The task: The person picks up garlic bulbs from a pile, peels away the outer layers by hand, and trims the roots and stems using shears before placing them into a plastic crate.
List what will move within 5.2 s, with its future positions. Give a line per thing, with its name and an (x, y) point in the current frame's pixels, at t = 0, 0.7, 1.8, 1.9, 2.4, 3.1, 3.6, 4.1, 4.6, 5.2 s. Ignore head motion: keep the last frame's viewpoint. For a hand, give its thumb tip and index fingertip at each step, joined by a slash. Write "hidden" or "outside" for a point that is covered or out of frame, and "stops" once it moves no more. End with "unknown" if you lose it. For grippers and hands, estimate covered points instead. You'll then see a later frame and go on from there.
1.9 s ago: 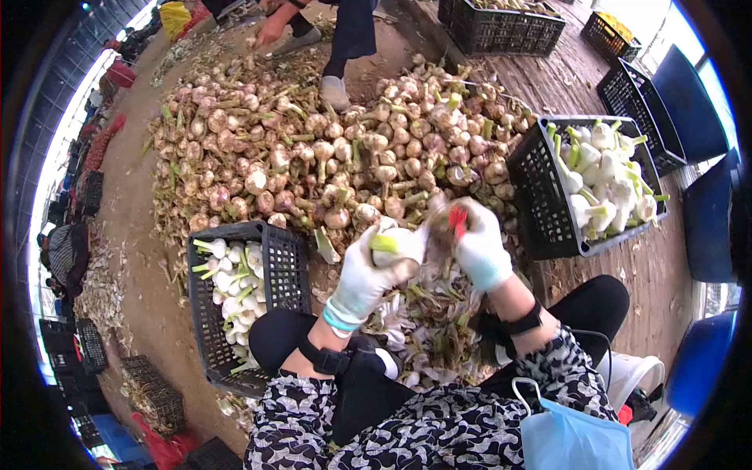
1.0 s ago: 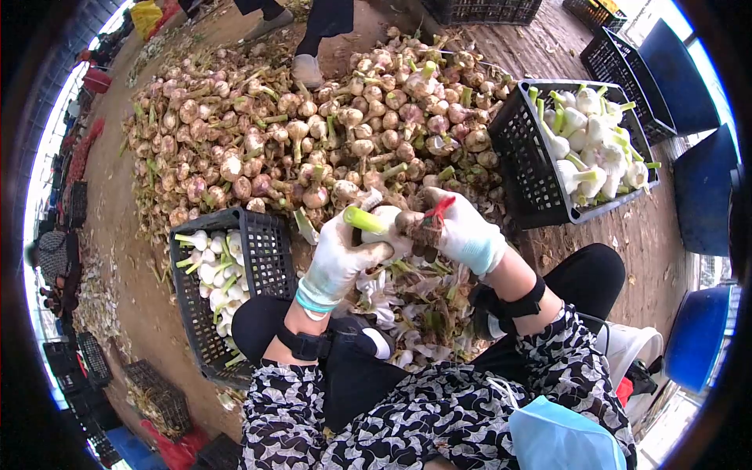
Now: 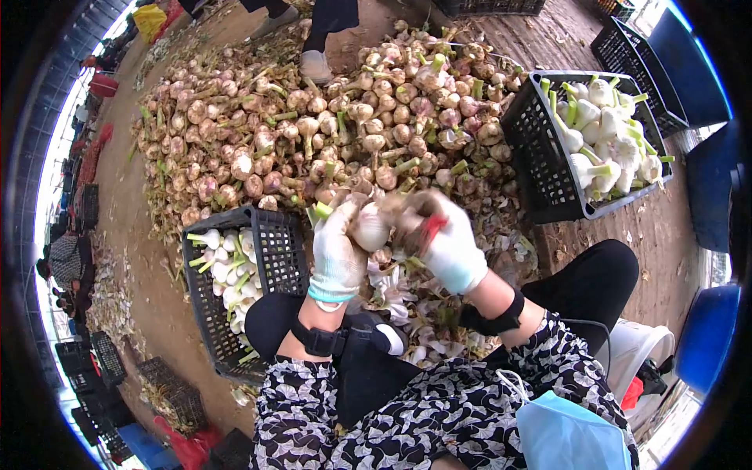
red-handled shears: (431, 228) (399, 291) (427, 192) (436, 171) (437, 194) (473, 188) (453, 201) (468, 189) (445, 197) (449, 163)
garlic bulb: (369, 227) (348, 227) hidden hidden hidden hidden hidden hidden hidden hidden
garlic bulb: hidden hidden (385, 210) (378, 202) (376, 200) (385, 216) (389, 221) (404, 219) (396, 215) (371, 212)
left hand: (349, 200)/(363, 190) (315, 202)/(330, 192) (364, 199)/(384, 192) (367, 200)/(385, 190) (395, 221)/(369, 183) (358, 214)/(391, 199) (398, 233)/(390, 191) (411, 241)/(404, 195) (409, 232)/(392, 190) (379, 229)/(384, 195)
right hand: (400, 219)/(407, 208) (393, 298)/(388, 291) (414, 193)/(406, 176) (407, 186)/(402, 172) (404, 191)/(409, 182) (446, 196)/(421, 187) (442, 204)/(440, 201) (417, 204)/(420, 198) (416, 211)/(429, 201) (437, 175)/(423, 172)

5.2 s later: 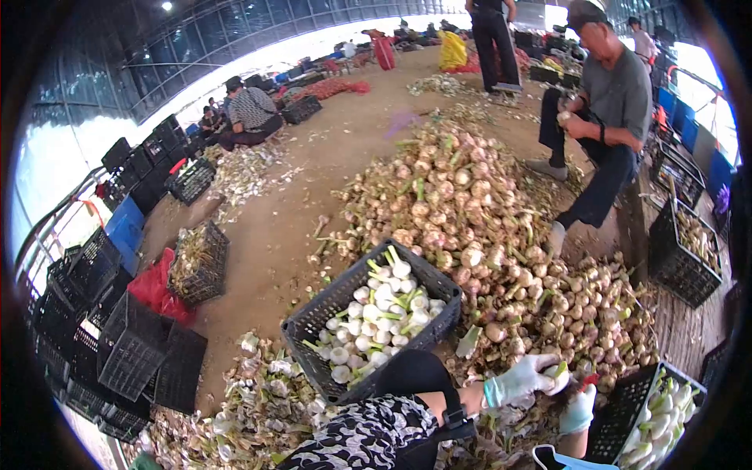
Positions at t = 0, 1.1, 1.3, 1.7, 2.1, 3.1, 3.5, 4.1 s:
red-handled shears: (587, 382) (568, 366) (580, 356) (579, 375) (577, 403) hidden (563, 377) (545, 342)
garlic bulb: (555, 376) (529, 340) (530, 349) (538, 364) (543, 351) hidden (537, 390) hidden
left hand: (553, 388)/(565, 373) (526, 315)/(535, 316) (527, 332)/(538, 319) (539, 336)/(557, 332) (543, 329)/(568, 316) (562, 351)/(570, 355) (505, 458)/(498, 450) (516, 418)/(516, 402)
right hand: (576, 383)/(571, 375) (552, 350)/(562, 341) (563, 363)/(562, 352) (560, 369)/(571, 343) (565, 393)/(566, 386) unknown

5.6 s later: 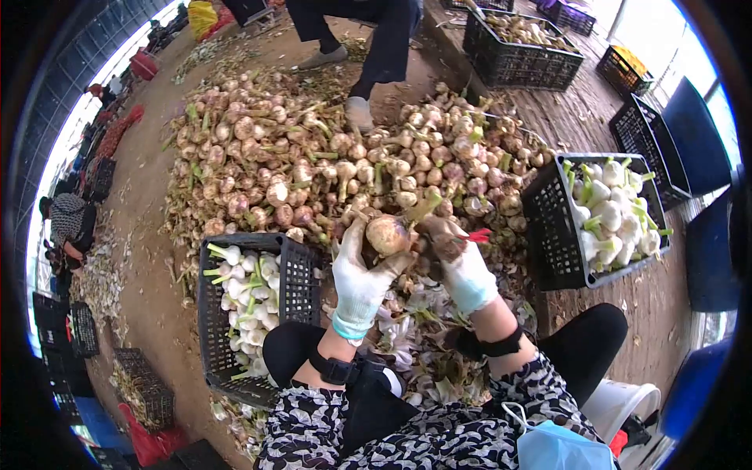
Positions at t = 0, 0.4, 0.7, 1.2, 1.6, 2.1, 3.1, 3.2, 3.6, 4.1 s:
red-handled shears: (475, 237) (464, 222) (446, 230) (441, 244) (482, 240) (456, 304) (492, 260) (468, 269) (480, 251) (452, 299)
garlic bulb: (388, 234) (399, 241) (394, 243) (404, 252) (410, 262) (422, 271) (434, 267) (427, 268) (430, 273) (404, 269)
left hand: (407, 253)/(373, 218) (418, 264)/(387, 220) (416, 262)/(388, 220) (385, 237)/(404, 237) (400, 256)/(410, 231) (427, 291)/(415, 244) (432, 280)/(422, 242) (430, 282)/(423, 245) (435, 277)/(426, 236) (388, 233)/(401, 233)
right hand: (432, 236)/(423, 223) (424, 247)/(420, 238) (418, 237)/(421, 237) (439, 248)/(427, 233) (453, 252)/(446, 250) (466, 307)/(459, 301) (462, 263)/(458, 260) (459, 264)/(457, 261) (441, 256)/(438, 247) (457, 311)/(452, 310)

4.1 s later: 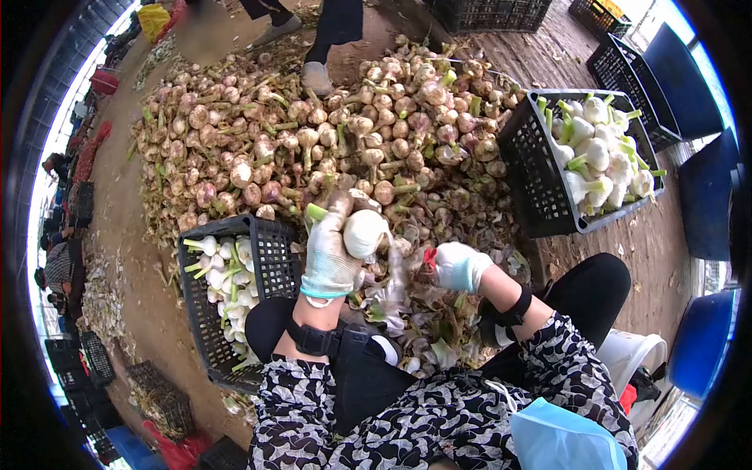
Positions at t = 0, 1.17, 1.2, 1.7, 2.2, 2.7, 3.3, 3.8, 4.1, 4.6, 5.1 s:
red-handled shears: (430, 257) (422, 208) (406, 226) (444, 183) (448, 203) (463, 185) (446, 171) (439, 213) (447, 218) (470, 187) (476, 192)
garlic bulb: (401, 248) (401, 248) (401, 248) (393, 206) (386, 202) (389, 204) (394, 208) (385, 212) (397, 213) (393, 226) (404, 223)
left hand: (340, 195)/(356, 193) (325, 187)/(335, 177) (327, 188)/(336, 176) (350, 207)/(359, 196) (413, 229)/(369, 176) (402, 227)/(366, 174) (403, 230)/(391, 186) (361, 195)/(386, 198) (396, 214)/(392, 187) (401, 252)/(392, 196) (412, 243)/(398, 199)
right hand: (437, 269)/(432, 269) (427, 213)/(424, 212) (413, 225)/(411, 223) (443, 195)/(400, 186) (411, 197)/(412, 181) (422, 219)/(407, 204) (416, 208)/(415, 207) (411, 231)/(398, 217) (431, 221)/(427, 211) (452, 197)/(446, 191) (449, 204)/(447, 200)

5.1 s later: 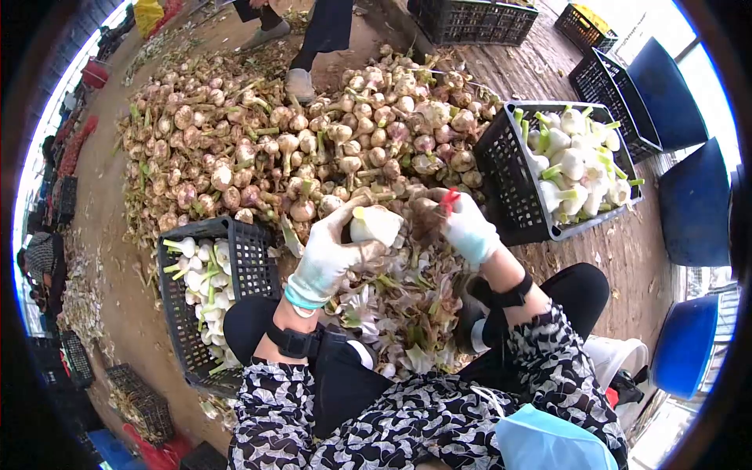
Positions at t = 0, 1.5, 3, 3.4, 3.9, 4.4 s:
red-handled shears: (449, 200) (387, 233) (418, 221) (408, 212) (395, 212) (441, 200)
left hand: (383, 246)/(372, 204) (330, 196)/(358, 189) (345, 205)/(364, 193) (376, 225)/(348, 192) (346, 203)/(357, 199) (362, 215)/(370, 198)
right hand: (422, 211)/(421, 207) (374, 236)/(379, 205) (387, 220)/(391, 194) (384, 198)/(385, 183) (395, 212)/(380, 200) (415, 228)/(395, 220)

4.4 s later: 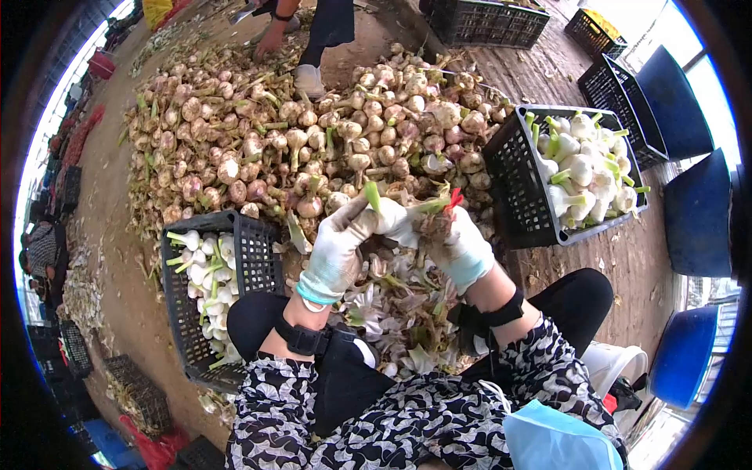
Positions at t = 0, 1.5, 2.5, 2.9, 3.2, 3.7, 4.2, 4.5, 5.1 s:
red-handled shears: (454, 201) (404, 261) (385, 171) (393, 203) (400, 202) (405, 196) (395, 215) (450, 186) (406, 244)
garlic bulb: (385, 217) (372, 229) hidden hidden hidden hidden hidden hidden hidden
garlic bulb: hidden hidden hidden (339, 211) (345, 201) (348, 203) (354, 214) (371, 220) (350, 225)
left hand: (374, 213)/(382, 196) (362, 213)/(373, 185) (302, 210)/(278, 189) (315, 201)/(340, 191) (361, 222)/(327, 182) (364, 226)/(330, 182) (363, 210)/(351, 188) (352, 213)/(369, 201) (361, 242)/(352, 198)
right hand: (427, 229)/(407, 220) (394, 236)/(398, 227) (397, 170)/(396, 160) (362, 202)/(358, 192) (365, 192)/(368, 178) (383, 216)/(377, 198) (392, 215)/(379, 194) (424, 198)/(405, 188) (402, 247)/(401, 240)

